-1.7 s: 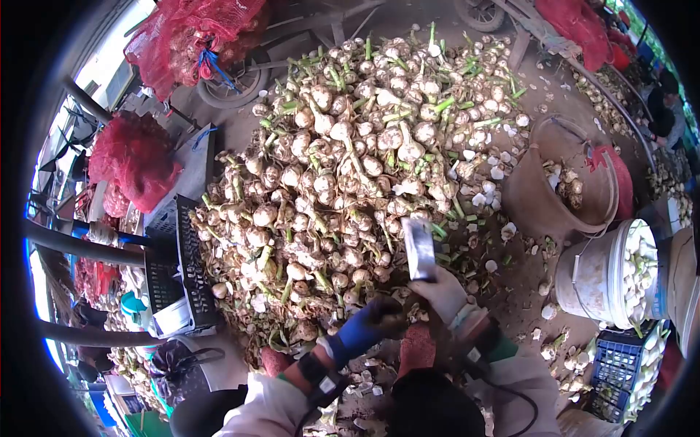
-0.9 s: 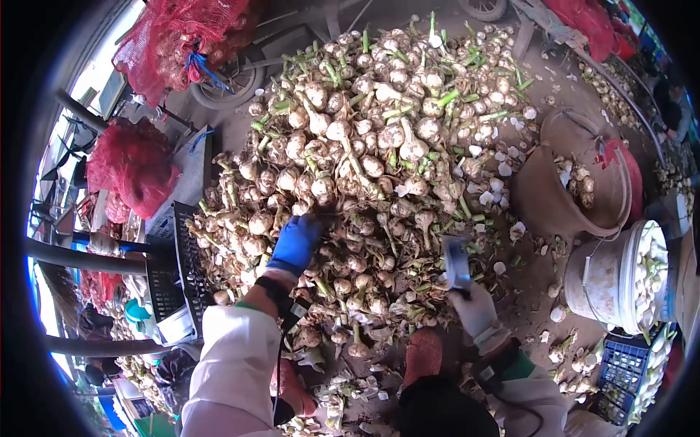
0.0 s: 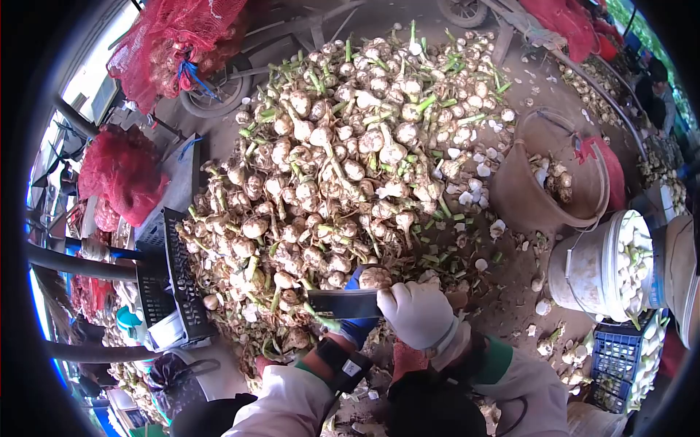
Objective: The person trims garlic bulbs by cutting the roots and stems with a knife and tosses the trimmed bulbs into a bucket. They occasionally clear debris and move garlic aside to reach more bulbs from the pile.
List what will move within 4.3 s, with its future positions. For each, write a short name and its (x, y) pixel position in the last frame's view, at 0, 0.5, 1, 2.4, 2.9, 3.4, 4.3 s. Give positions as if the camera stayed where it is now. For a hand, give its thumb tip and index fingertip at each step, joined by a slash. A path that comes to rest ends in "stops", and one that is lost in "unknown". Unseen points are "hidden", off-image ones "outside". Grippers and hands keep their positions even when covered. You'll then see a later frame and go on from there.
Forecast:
broad-bladed knife: (348, 304) (414, 264) (469, 252) (366, 307) (414, 283) (405, 292) (384, 272)
garlic bulb: (375, 281) (388, 294) hidden hidden hidden hidden hidden
garlic bulb: hidden hidden hidden (372, 292) (390, 292) (369, 295) hidden
left hand: (379, 280)/(384, 276) (400, 299)/(383, 277) (401, 324)/(394, 295) (385, 298)/(379, 289) (402, 299)/(391, 282) (380, 299)/(373, 291) (375, 285)/(366, 280)
right hand: (394, 302)/(394, 293) (414, 290)/(410, 283) (463, 284)/(463, 276) (400, 309)/(402, 299) (414, 307)/(407, 302) (423, 307)/(424, 303) (412, 288)/(413, 282)

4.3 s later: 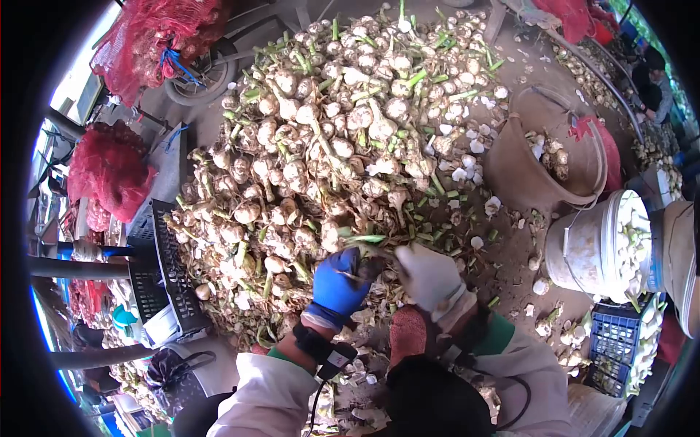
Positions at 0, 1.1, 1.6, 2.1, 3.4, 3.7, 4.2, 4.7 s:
broad-bladed knife: (377, 251) (403, 224) (458, 208) (383, 223) (394, 242) (480, 237) (404, 235) (336, 294)
garlic bulb: (366, 265) (361, 263) (412, 295) hidden hidden hidden hidden hidden
garlic bulb: hidden hidden hidden (384, 277) (340, 265) hidden hidden hidden
garlic bulb: hidden hidden hidden hidden hidden hidden (399, 277) (364, 261)
left hand: (368, 264)/(359, 260) (384, 268)/(380, 259) (408, 306)/(408, 280) (394, 289)/(381, 252) (365, 270)/(360, 256) (387, 258)/(377, 232) (403, 297)/(389, 266) (378, 270)/(381, 260)
right hand: (407, 267)/(408, 261) (411, 247)/(413, 237) (456, 232)/(459, 231) (394, 254)/(390, 247) (406, 267)/(409, 257) (475, 262)/(472, 257) (409, 257)/(398, 260) (383, 282)/(382, 272)

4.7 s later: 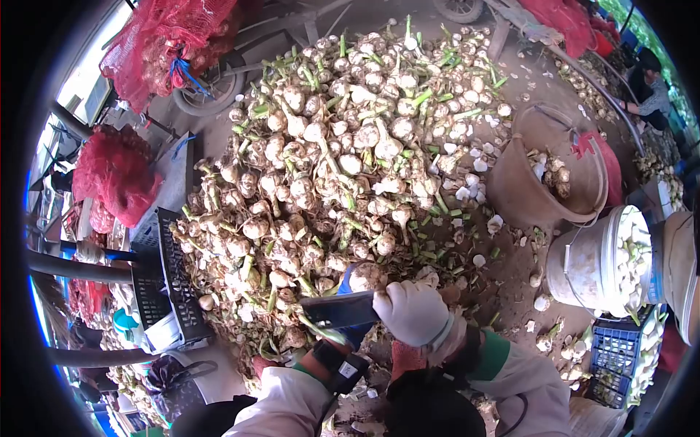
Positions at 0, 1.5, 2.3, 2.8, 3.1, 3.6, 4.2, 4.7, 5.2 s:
broad-bladed knife: (341, 310) (411, 261) (422, 269) (474, 259) (451, 256) (363, 316) (430, 266) (437, 279) (433, 259)
garlic bulb: hidden (395, 288) (388, 300) hidden hidden hidden hidden hidden hidden
garlic bulb: hidden hidden hidden (408, 274) (416, 277) (386, 292) (390, 308) (413, 326) hidden
left hand: (382, 288)/(385, 277) (415, 300)/(407, 278) (403, 310)/(385, 281) (428, 316)/(425, 286) (417, 291)/(415, 263) (387, 303)/(398, 293) (401, 312)/(391, 288) (410, 312)/(402, 288) (360, 284)/(353, 262)
right hand: (387, 300)/(386, 291) (429, 274)/(434, 262) (418, 293)/(411, 295) (474, 286)/(472, 281) (452, 281)/(450, 276) (403, 315)/(404, 305) (420, 296)/(412, 291) (445, 303)/(445, 299) (429, 287)/(430, 280)

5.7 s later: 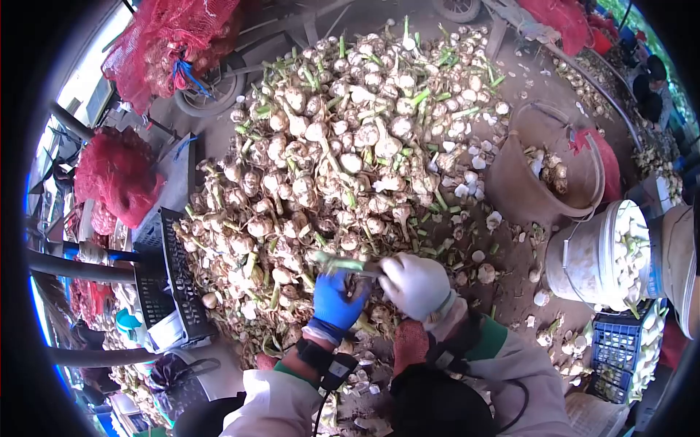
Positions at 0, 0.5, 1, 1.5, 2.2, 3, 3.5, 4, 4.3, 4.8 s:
broad-bladed knife: (355, 268) (365, 252) (349, 268) (359, 287) (499, 409) (513, 407) (519, 405) (575, 422) (574, 423) (570, 311)
garlic bulb: (357, 284) (366, 295) (357, 286) (356, 274) hidden hidden hidden hidden hidden hidden
left hand: (365, 286)/(357, 271) (385, 301)/(385, 287) (373, 283)/(375, 274) (365, 283)/(363, 272) (205, 395)/(196, 368) (199, 389)/(194, 375) (190, 392)/(190, 382) (139, 411)/(135, 395) unknown
right hand: (391, 272)/(397, 270) (375, 280)/(376, 276) (394, 277)/(395, 267) (394, 282)/(394, 274) (486, 425)/(485, 420) (518, 436)/(518, 430) (496, 415)/(494, 413) (562, 428)/(561, 426) (555, 433)/(555, 431) (567, 349)/(566, 338)

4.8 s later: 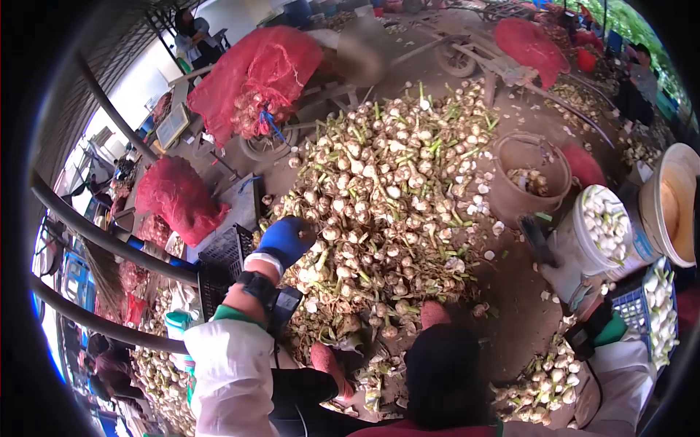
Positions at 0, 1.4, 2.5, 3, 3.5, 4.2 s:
broad-bladed knife: (536, 240) (410, 222) (428, 229) (415, 224) (391, 230) (415, 219)
garlic bulb: hidden (406, 252) (389, 266) hidden hidden hidden
garlic bulb: hidden hidden hidden (330, 271) (384, 252) (388, 246)
left hand: (313, 234)/(308, 227) (414, 267)/(412, 253) (393, 263)/(394, 258) (344, 278)/(322, 265) (398, 258)/(389, 240) (403, 250)/(380, 237)
right hand: (543, 266)/(542, 261) (417, 235)/(411, 235) (435, 238)/(438, 236) (420, 242)/(425, 243) (410, 238)/(413, 232) (416, 241)/(412, 240)

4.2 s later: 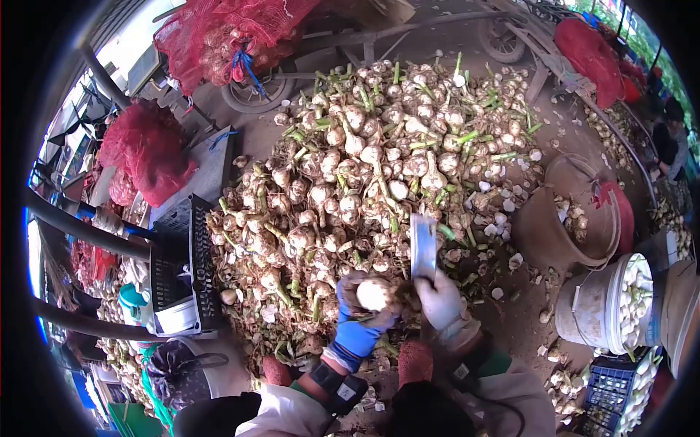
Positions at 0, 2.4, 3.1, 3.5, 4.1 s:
broad-bladed knife: (423, 247) (413, 247) (409, 290) (473, 267) (431, 269)
garlic bulb: hidden (383, 310) (366, 302) hidden hidden
left hand: (398, 307)/(367, 275) (399, 332)/(385, 299) (352, 292)/(360, 278) (354, 248)/(350, 228) (388, 298)/(389, 290)
right hand: (417, 280)/(412, 276) (402, 291)/(403, 272) (421, 306)/(428, 307) (470, 292)/(468, 289) (438, 291)/(441, 290)

